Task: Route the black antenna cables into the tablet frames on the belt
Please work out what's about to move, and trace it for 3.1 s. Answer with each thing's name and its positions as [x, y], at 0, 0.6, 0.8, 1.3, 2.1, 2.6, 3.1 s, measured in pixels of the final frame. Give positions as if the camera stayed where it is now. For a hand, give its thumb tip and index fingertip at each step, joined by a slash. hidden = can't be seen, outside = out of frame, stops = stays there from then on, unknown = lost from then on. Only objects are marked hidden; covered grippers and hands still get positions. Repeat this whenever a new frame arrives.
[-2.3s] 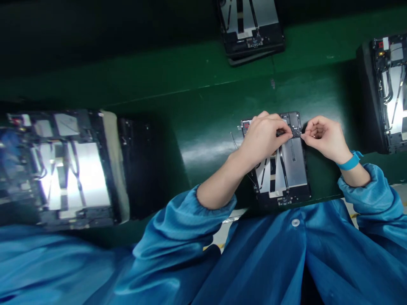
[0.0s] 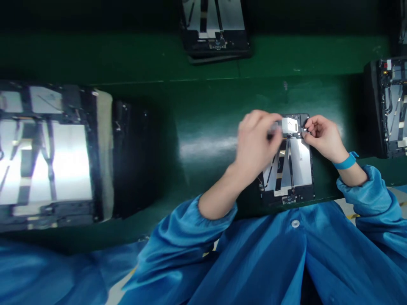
left hand: [272, 132]/[278, 128] [247, 178]/[254, 170] [257, 177]/[250, 154] [264, 181]/[257, 162] [263, 167]/[253, 160] [262, 167]/[253, 160] [259, 156]/[250, 148]
right hand: [305, 135]/[308, 128] [269, 176]/[262, 179] [272, 171]/[268, 178] [261, 162]/[262, 169] [262, 156]/[262, 164] [265, 146]/[261, 155] [262, 138]/[260, 143]

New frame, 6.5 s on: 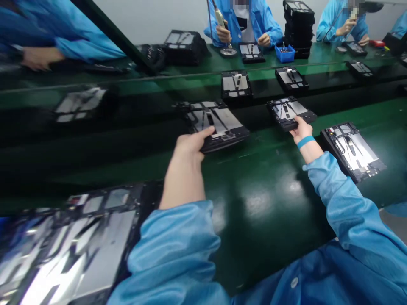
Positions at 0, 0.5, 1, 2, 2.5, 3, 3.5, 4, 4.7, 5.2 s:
open tablet frame: [213, 123] [281, 184] [285, 197] [282, 200] stops
open tablet frame: [291, 113] [359, 144] [339, 145] stops
left hand: [217, 127]/[208, 131] [280, 200]/[273, 193] [269, 205]/[268, 201] [263, 189]/[263, 188] [268, 190]/[264, 186] [260, 191]/[259, 191] [258, 183]/[258, 190] [270, 199]/[270, 195] [280, 195]/[278, 184] [287, 182]/[288, 184]
right hand: [294, 117]/[297, 118] [380, 161]/[383, 160] [333, 180]/[343, 188] [286, 181]/[283, 186] [286, 184]/[283, 188] [283, 192]/[280, 197] [285, 193]/[282, 198] [292, 177]/[286, 180] [298, 182]/[300, 179] [299, 182]/[302, 178]

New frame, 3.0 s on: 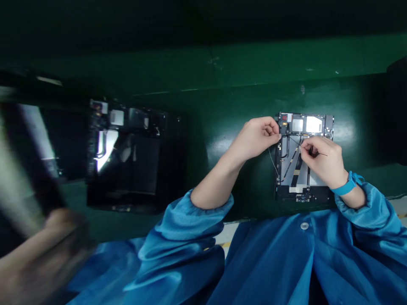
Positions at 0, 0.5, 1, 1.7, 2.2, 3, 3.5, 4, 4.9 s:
left hand: [279, 138]/[278, 137] [277, 128]/[276, 136] [289, 150]/[289, 144] [302, 149]/[302, 137] [312, 136]/[312, 139] [319, 129]/[318, 132] [319, 130]/[317, 133] [319, 129]/[318, 133] [271, 174]/[282, 166]
right hand: [305, 146]/[301, 152] [307, 148]/[303, 154] [320, 132]/[312, 133] [325, 140]/[328, 137] [327, 140]/[331, 136] [322, 137]/[330, 127] [322, 136]/[330, 129] [324, 136]/[332, 129] [285, 170]/[281, 177]

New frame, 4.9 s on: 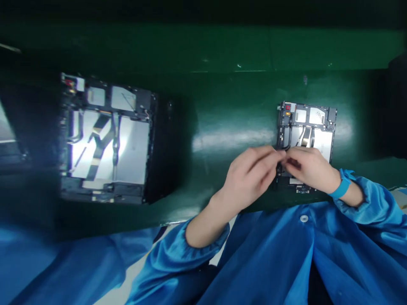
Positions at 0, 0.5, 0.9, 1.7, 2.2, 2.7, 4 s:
open tablet frame: [306, 148] [306, 148] [306, 148] [306, 148] [306, 148] [306, 148] [166, 129]
left hand: [273, 163]/[285, 155] [280, 166]/[277, 143] [280, 158]/[275, 144] [279, 145]/[273, 141] [277, 141]/[271, 132] [283, 129]/[272, 120] [99, 112]/[73, 82]
right hand: [286, 162]/[281, 168] [283, 148]/[278, 152] [283, 142]/[276, 147] [284, 129]/[276, 134] [286, 124]/[280, 125] [292, 120]/[284, 116] [292, 140]/[292, 109]

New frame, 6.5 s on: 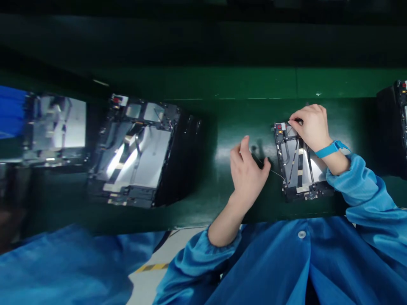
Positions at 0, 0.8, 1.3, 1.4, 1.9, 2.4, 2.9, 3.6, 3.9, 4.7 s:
left hand: [263, 159]/[252, 142] [279, 147]/[277, 140] [279, 146]/[276, 141] [278, 145]/[276, 142] [277, 136]/[276, 143] [280, 144]/[283, 142] [288, 155]/[290, 153] [300, 150]/[304, 144] [307, 143]/[307, 146] [316, 143]/[317, 144]
right hand: [292, 119]/[289, 124] [304, 145]/[301, 150] [303, 147]/[300, 151] [304, 147]/[300, 149] [307, 143]/[305, 144] [312, 144]/[312, 138] [315, 147]/[314, 145] [319, 145]/[322, 142] [320, 145]/[325, 144] [321, 139]/[329, 139]

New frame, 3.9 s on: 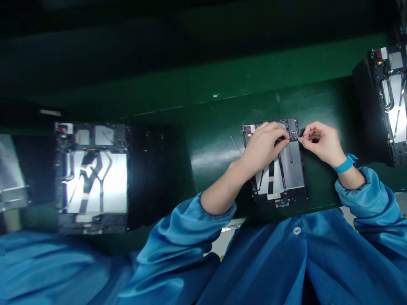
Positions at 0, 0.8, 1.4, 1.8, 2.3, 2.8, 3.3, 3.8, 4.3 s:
left hand: [287, 140]/[288, 142] [296, 138]/[298, 138] [290, 132]/[291, 134] [247, 137]/[254, 130] [245, 180]/[250, 170] [260, 186]/[254, 160] [257, 171]/[249, 158] [256, 169]/[249, 157] [255, 164]/[246, 155]
right hand: [299, 140]/[305, 138] [298, 134]/[307, 133] [292, 138]/[301, 130] [301, 129]/[305, 120] [265, 181]/[262, 187] [258, 165]/[259, 175] [261, 153]/[259, 162] [259, 147]/[255, 155] [259, 145]/[254, 153]

